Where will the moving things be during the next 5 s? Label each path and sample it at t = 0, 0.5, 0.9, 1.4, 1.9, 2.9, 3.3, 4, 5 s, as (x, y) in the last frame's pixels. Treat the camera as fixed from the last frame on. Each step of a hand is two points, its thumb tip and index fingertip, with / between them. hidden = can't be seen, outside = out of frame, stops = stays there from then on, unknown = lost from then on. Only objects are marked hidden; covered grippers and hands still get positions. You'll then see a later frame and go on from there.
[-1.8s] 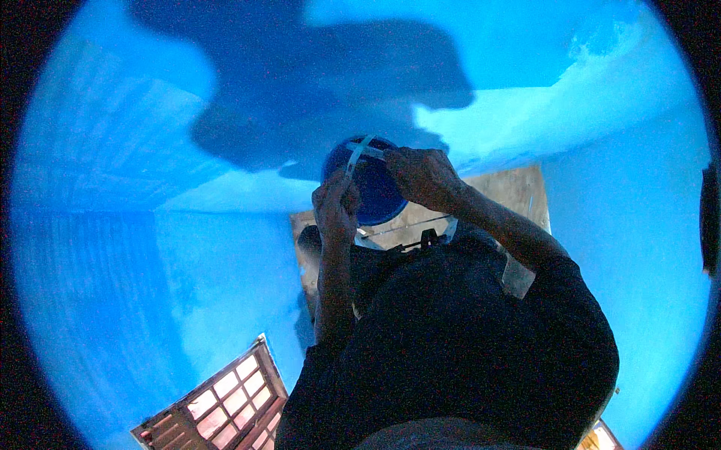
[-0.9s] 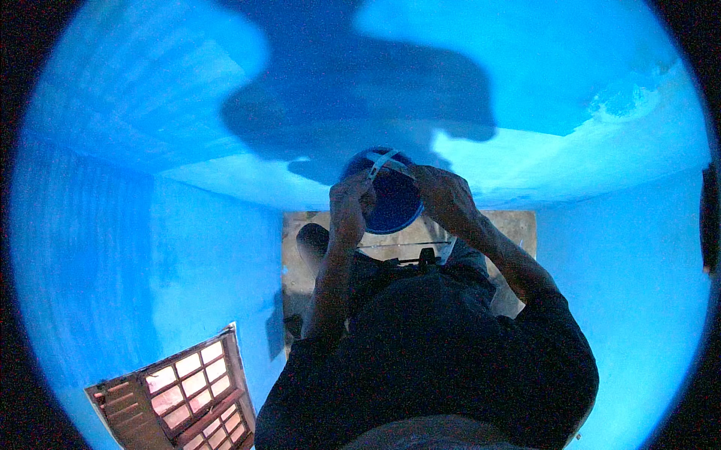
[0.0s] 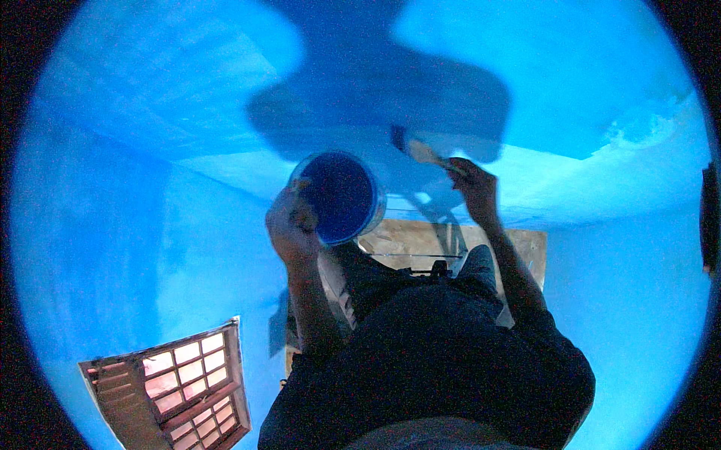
blue paint bucket: (338, 198) (270, 249) (260, 246) (263, 249) (260, 255) (260, 245) (262, 238) (344, 230) (390, 246)
paintbrush: (426, 154) (342, 149) (414, 151) (452, 159) (345, 168) (395, 172) (400, 165) (402, 208) (401, 233)
left hand: (293, 196)/(302, 184) (215, 261)/(214, 242) (189, 267)/(192, 249) (195, 266)/(196, 249) (192, 265)/(188, 250) (191, 248)/(194, 232) (222, 242)/(227, 225) (344, 192)/(357, 185) (368, 216)/(370, 224)
right hand: (451, 174)/(449, 164) (353, 162)/(352, 154) (424, 170)/(426, 162) (430, 190)/(443, 175) (348, 187)/(349, 170) (392, 203)/(396, 190) (439, 198)/(437, 178) (433, 204)/(435, 197) (410, 241)/(412, 228)

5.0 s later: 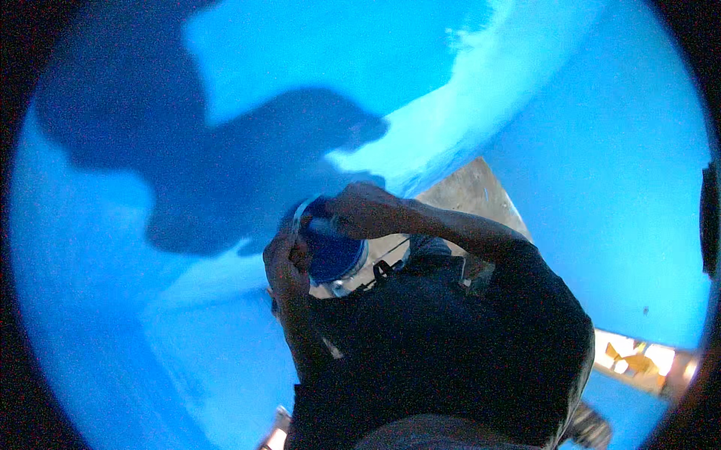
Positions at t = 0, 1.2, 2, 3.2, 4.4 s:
blue paint bucket: (327, 243) (313, 233) (335, 210) (325, 212) (344, 235)
paintbrush: (329, 226) (315, 233) (347, 217) (322, 196) (342, 208)
left hand: (291, 230)/(298, 237) (292, 225)/(302, 224) (329, 205)/(335, 200) (310, 210)/(317, 205) (328, 237)/(332, 234)
right hand: (340, 227)/(336, 217) (328, 228)/(331, 220) (348, 214)/(347, 205) (341, 196)/(339, 189) (364, 223)/(356, 215)

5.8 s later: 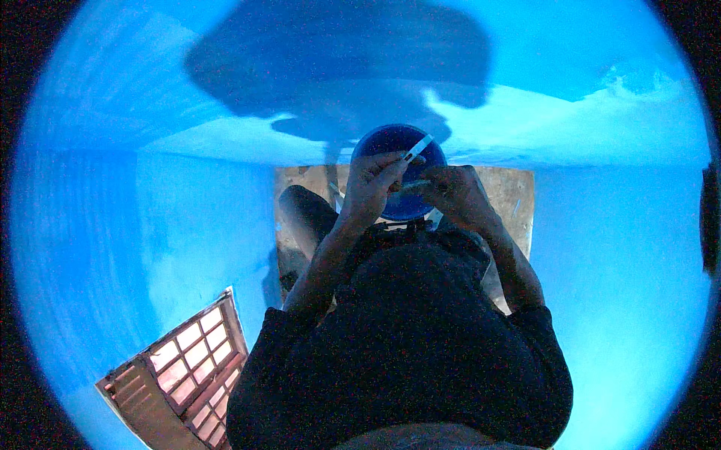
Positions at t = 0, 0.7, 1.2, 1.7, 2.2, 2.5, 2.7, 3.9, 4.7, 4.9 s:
blue paint bucket: (400, 172) (339, 199) (284, 217) (245, 217) (251, 220) (242, 222) (245, 221) (294, 191) (322, 184) (311, 193)
paintbrush: (412, 187) (347, 217) (446, 178) (421, 156) (388, 146) (439, 151) (387, 145) (372, 182) (338, 181) (329, 204)
left hand: (400, 163)/(411, 164) (331, 185)/(340, 182) (250, 204)/(260, 202) (211, 207)/(221, 202) (214, 210)/(225, 206) (212, 214)/(222, 207) (210, 213)/(221, 207) (284, 185)/(300, 179) (317, 172)/(329, 168) (304, 180)/(317, 177)
right hand: (428, 193)/(424, 181) (357, 218)/(359, 212) (454, 210)/(457, 198) (414, 171)/(424, 163) (402, 174)/(399, 160) (435, 175)/(444, 167) (372, 169)/(381, 159) (410, 192)/(409, 175) (357, 186)/(353, 182) (342, 205)/(333, 199)

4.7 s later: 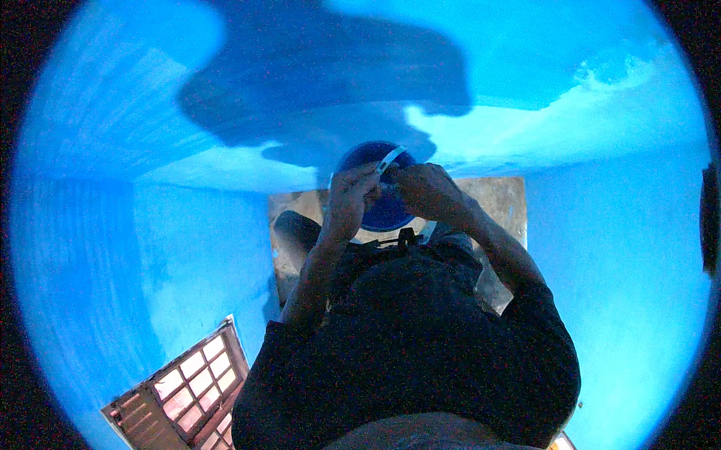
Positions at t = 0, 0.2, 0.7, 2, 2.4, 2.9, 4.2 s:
blue paint bucket: (377, 187) (370, 196) (321, 226) (291, 242) (309, 228) (350, 219) (301, 246)
paintbrush: (389, 186) (383, 208) (347, 194) (295, 253) (326, 211) (365, 219) (473, 179)
left hand: (374, 174)/(383, 171) (364, 182)/(375, 179) (302, 214)/(316, 208) (280, 231)/(291, 228) (300, 219)/(311, 218) (343, 206)/(349, 214) (266, 233)/(276, 244)
right hand: (408, 190)/(403, 186) (397, 209)/(387, 203) (370, 221)/(365, 203) (309, 258)/(305, 246) (347, 234)/(345, 215) (381, 227)/(379, 212) (486, 219)/(487, 204)

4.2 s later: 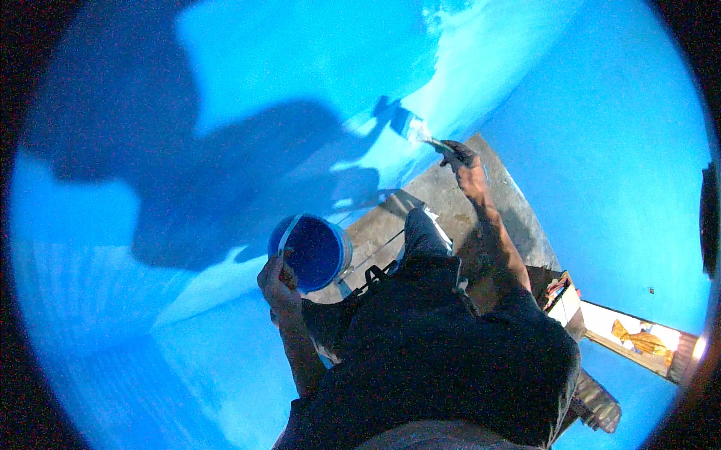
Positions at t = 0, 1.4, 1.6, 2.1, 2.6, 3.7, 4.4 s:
blue paint bucket: (310, 253) (299, 258) (296, 264) (308, 255) (304, 225) (290, 266) (281, 292)
paintbrush: (420, 132) (396, 130) (339, 173) (433, 114) (381, 150) (307, 248) (286, 297)
left hand: (276, 255)/(288, 262) (268, 266)/(274, 261) (266, 272)/(272, 268) (274, 264)/(283, 265) (293, 223)/(304, 216) (279, 254)/(288, 246) (266, 288)/(274, 279)
right hand: (448, 156)/(443, 145) (398, 151)/(398, 144) (356, 194)/(353, 183) (442, 131)/(443, 125) (417, 132)/(410, 132) (319, 248)/(312, 238) (285, 296)/(276, 289)

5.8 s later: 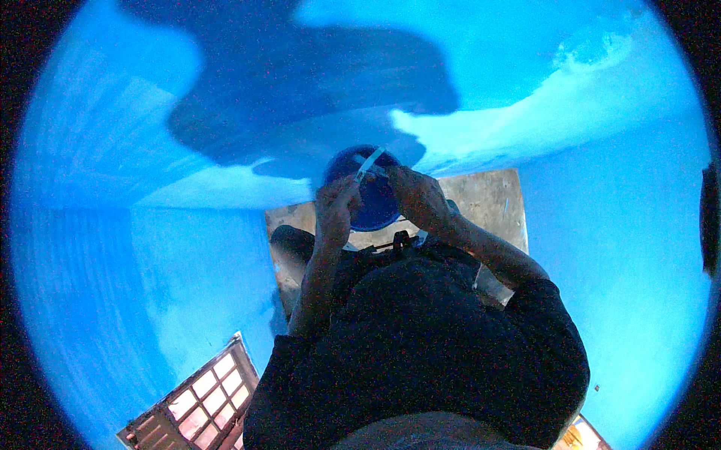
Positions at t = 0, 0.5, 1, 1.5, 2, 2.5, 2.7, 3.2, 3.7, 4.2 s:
blue paint bucket: (364, 188) (340, 205) (356, 187) (359, 189) (366, 185) (358, 175) (354, 164) (329, 115) (283, 67) (261, 52)
paintbrush: (375, 169) (345, 215) (375, 163) (368, 193) (372, 192) (375, 158) (367, 175) (347, 108) (295, 81) (274, 42)
left hand: (352, 182)/(362, 180) (334, 187)/(344, 189) (341, 178)/(354, 175) (354, 172)/(366, 170) (354, 173)/(367, 171) (347, 163)/(358, 161) (348, 149)/(360, 147) (322, 106)/(331, 109) (285, 55)/(292, 55) (254, 47)/(261, 46)
right hand: (390, 188)/(381, 169) (350, 213)/(350, 208) (385, 182)/(382, 164) (380, 192)/(376, 181) (379, 188)/(380, 180) (391, 170)/(388, 155) (378, 172)/(381, 167) (356, 111)/(357, 105) (302, 77)/(304, 79) (283, 42)/(283, 40)

